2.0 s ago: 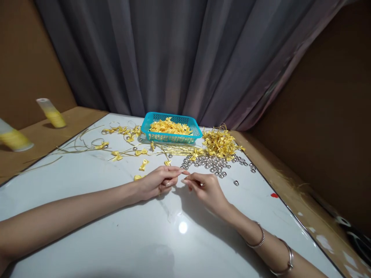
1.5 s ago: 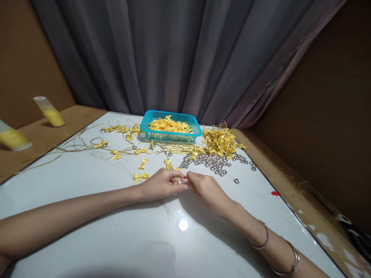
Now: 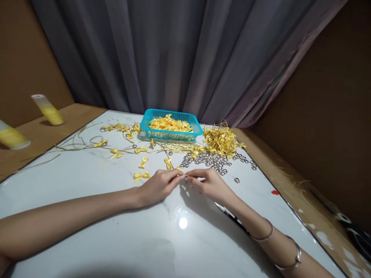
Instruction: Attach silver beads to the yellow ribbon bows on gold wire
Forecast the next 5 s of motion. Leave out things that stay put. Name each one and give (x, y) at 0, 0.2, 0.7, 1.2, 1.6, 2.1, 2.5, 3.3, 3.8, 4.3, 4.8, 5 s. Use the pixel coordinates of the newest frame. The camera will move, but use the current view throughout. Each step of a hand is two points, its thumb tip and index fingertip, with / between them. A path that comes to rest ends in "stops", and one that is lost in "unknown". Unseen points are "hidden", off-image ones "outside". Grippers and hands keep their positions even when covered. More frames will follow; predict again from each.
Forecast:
left hand: (182, 177)/(185, 181) (182, 175)/(184, 181) (184, 173)/(183, 179) (183, 180)/(186, 171) (177, 182)/(185, 174) (180, 178)/(183, 179) (184, 178)/(184, 181) (188, 175)/(180, 179) (186, 177)/(179, 181) (186, 178)/(179, 181) (185, 175)/(189, 176) (185, 175)/(190, 176)
right hand: (188, 177)/(181, 180) (189, 176)/(182, 177) (189, 177)/(178, 178) (190, 178)/(180, 181) (189, 179)/(177, 178) (189, 177)/(183, 177) (189, 180)/(185, 183) (189, 181)/(191, 178) (193, 180)/(192, 184) (191, 181)/(192, 186) (204, 182)/(198, 184) (208, 184)/(199, 184)

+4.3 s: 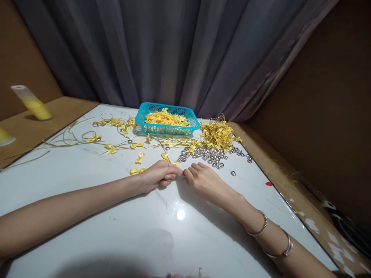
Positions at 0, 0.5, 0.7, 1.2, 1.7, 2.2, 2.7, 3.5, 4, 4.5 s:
sewing needle with thread: (183, 173) (187, 171) (188, 170) (188, 170) (178, 177) (184, 177) (185, 183) (175, 171) (183, 180) (183, 190)
left hand: (183, 173)/(176, 176) (182, 170)/(186, 171) (183, 169)/(187, 170) (181, 170)/(182, 166) (180, 163)/(180, 159) (178, 160)/(176, 155) (178, 167)/(176, 156) (178, 166)/(178, 159) (176, 164)/(175, 156) (181, 169)/(178, 158)
right hand: (188, 176)/(190, 180) (201, 176)/(195, 178) (206, 178)/(197, 177) (193, 174)/(188, 171) (179, 178)/(176, 183) (188, 177)/(183, 182) (190, 183)/(184, 188) (176, 186)/(173, 179) (186, 184)/(184, 190) (186, 202)/(186, 205)

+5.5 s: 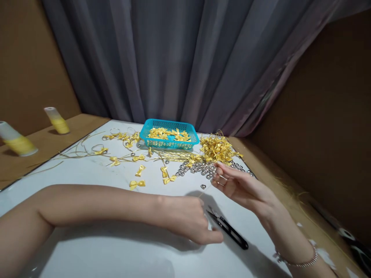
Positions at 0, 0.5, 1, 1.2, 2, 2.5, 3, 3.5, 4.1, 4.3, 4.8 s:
yellow ribbon bow: (140, 171) (140, 171) (140, 171) (140, 171) (140, 171) (143, 165) (149, 153) (184, 203) (180, 197) (178, 195) (179, 194)
sewing needle with thread: (215, 164) (275, 148) (276, 151) (258, 150) (217, 171) (206, 175) (205, 176) (186, 196) (189, 197) (186, 205) (183, 203)
left hand: (202, 229)/(208, 236) (229, 162)/(230, 160) unknown
right hand: (219, 166)/(218, 163) (267, 151)/(271, 152) (270, 155)/(274, 156) (256, 159)/(257, 157) (215, 174)/(222, 182) (205, 177)/(212, 180) (205, 178)/(208, 181) (188, 197)/(188, 204) (195, 193)/(191, 199) (191, 204)/(187, 213) (186, 201)/(183, 213)

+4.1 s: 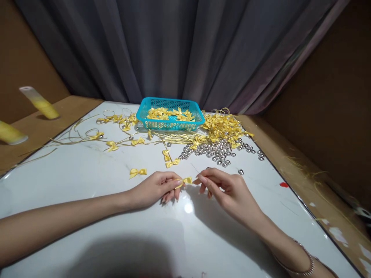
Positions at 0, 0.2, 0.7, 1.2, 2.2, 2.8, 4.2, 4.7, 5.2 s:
yellow ribbon bow: (184, 182) (182, 180) (183, 179) (182, 173) (183, 178) (185, 182) (180, 176) (181, 185) (181, 187)
sewing needle with thread: (194, 183) (191, 191) (188, 189) (188, 184) (188, 187) (185, 185) (178, 171) (188, 158) (234, 124)
left hand: (184, 180)/(182, 192) (183, 178)/(182, 189) (182, 178)/(179, 189) (181, 175)/(179, 184) (181, 178)/(181, 184) (187, 182)/(181, 190) (178, 175)/(181, 189) (181, 179)/(182, 188) (181, 182)/(181, 190)
right hand: (201, 179)/(197, 185) (197, 190)/(193, 199) (190, 186)/(188, 199) (194, 184)/(190, 197) (191, 188)/(188, 201) (188, 187)/(190, 201) (177, 167)/(185, 155) (184, 156)/(195, 146) (241, 116)/(257, 109)

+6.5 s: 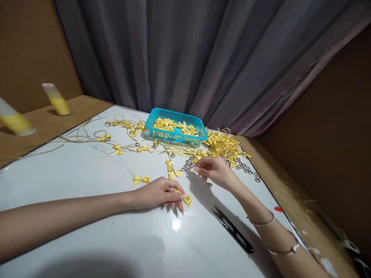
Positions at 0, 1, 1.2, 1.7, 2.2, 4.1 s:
yellow ribbon bow: (184, 197) (188, 183) (187, 170) (189, 213) (189, 211) (187, 186)
sewing needle with thread: (194, 167) (199, 159) (197, 160) (196, 164) (194, 165) hidden
left hand: (187, 196)/(185, 201) (184, 183)/(191, 187) (185, 172)/(191, 171) (188, 215)/(185, 218) (189, 213)/(185, 219) (185, 187)/(190, 191)
right hand: (195, 170)/(196, 171) (200, 158)/(200, 159) (199, 160)/(198, 162) (198, 165)/(199, 166) (197, 166)/(197, 166) (259, 236)/(236, 248)

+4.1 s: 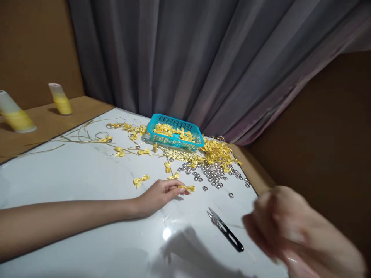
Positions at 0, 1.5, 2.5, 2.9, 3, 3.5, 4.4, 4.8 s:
yellow ribbon bow: (186, 188) (186, 184) (185, 185) (185, 186) (185, 185) (185, 185) (184, 193) (190, 199)
sewing needle with thread: hidden (191, 190) (190, 191) (190, 191) (190, 190) (190, 190) (186, 196) (196, 185)
left hand: (185, 189)/(188, 193) (184, 185)/(177, 196) (183, 185)/(180, 197) (184, 186)/(178, 197) (185, 186)/(175, 197) (184, 185)/(175, 196) (184, 196)/(178, 206) (184, 197)/(183, 209)
right hand: (249, 222)/(231, 236) (195, 193)/(190, 203) (194, 194)/(192, 209) (193, 193)/(192, 208) (194, 194)/(192, 208) (193, 194)/(192, 208) (189, 198)/(189, 210) (196, 182)/(196, 188)

